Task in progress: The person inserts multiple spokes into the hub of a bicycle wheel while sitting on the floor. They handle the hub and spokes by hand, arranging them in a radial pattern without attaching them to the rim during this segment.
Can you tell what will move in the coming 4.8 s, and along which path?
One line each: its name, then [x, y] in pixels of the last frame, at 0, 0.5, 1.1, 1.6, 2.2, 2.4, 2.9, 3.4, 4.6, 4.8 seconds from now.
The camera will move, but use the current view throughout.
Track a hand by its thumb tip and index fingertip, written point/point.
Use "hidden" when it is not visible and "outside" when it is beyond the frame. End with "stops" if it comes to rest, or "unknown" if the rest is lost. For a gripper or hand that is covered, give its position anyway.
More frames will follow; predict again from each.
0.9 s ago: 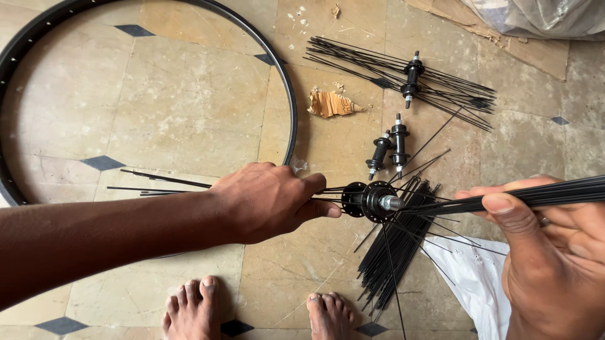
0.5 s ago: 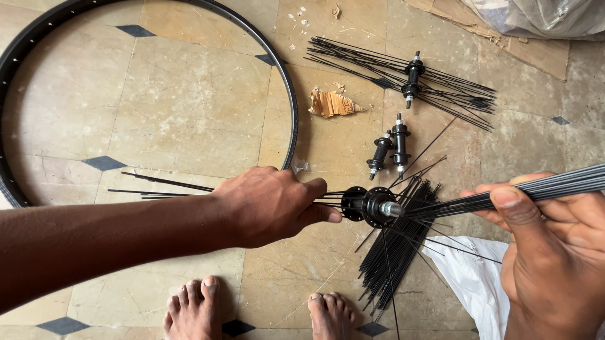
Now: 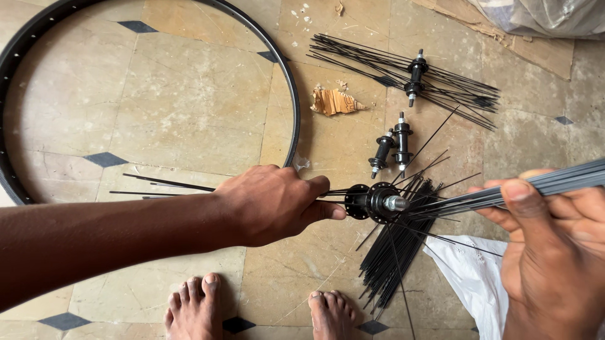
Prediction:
black wheel hub with inserted spokes: [374, 202] [371, 207] [374, 190] [369, 182] [373, 207] [374, 207] [373, 205] [379, 202] [367, 224] [365, 225]
bundle of black spokes: [515, 192] [510, 184] [515, 219] [519, 237] [523, 224] [523, 226] [523, 227] [515, 209] [522, 215] [522, 212]
left hand: [341, 218]/[308, 213] [336, 223]/[302, 220] [332, 211]/[302, 215] [212, 308]/[210, 275] [211, 303]/[209, 277] [213, 300]/[208, 276] [206, 314]/[209, 278] [204, 320]/[209, 277] [215, 287]/[205, 278] [213, 296]/[209, 276]
right hand: [518, 180]/[523, 181] [498, 176]/[501, 179] [498, 203]/[497, 208] [485, 209]/[488, 215] [521, 222]/[519, 230] [519, 218]/[515, 226] [503, 210]/[498, 217] [474, 199]/[485, 195] [483, 210]/[492, 204] [492, 207]/[497, 205]

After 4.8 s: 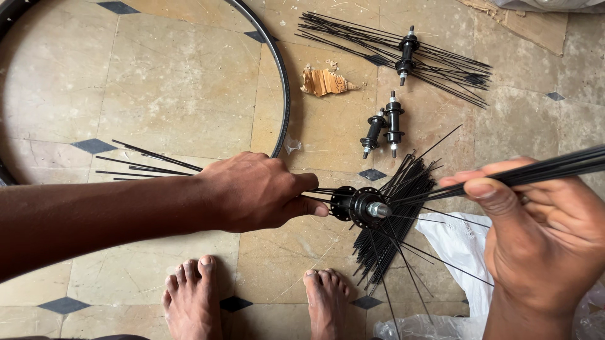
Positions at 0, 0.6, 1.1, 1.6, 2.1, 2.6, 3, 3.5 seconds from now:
black wheel hub with inserted spokes: [359, 206] [359, 205] [356, 206] [358, 202] [358, 218] [354, 216] stops
bundle of black spokes: [506, 178] [504, 181] [502, 179] [514, 178] [515, 194] [516, 202] [512, 201] [503, 200]
left hand: [211, 279]/[206, 259] [205, 299]/[207, 259] [208, 284]/[206, 258] [206, 291]/[207, 255] [211, 280]/[207, 254] [213, 280]/[206, 255] [210, 284]/[207, 256] [209, 287]/[206, 258]
right hand: [477, 175]/[481, 173] [472, 181]/[481, 183] [456, 179]/[463, 173] [446, 189]/[445, 179] [463, 188]/[465, 184] [494, 187]/[485, 191] [450, 189]/[453, 186] [436, 201]/[441, 192]

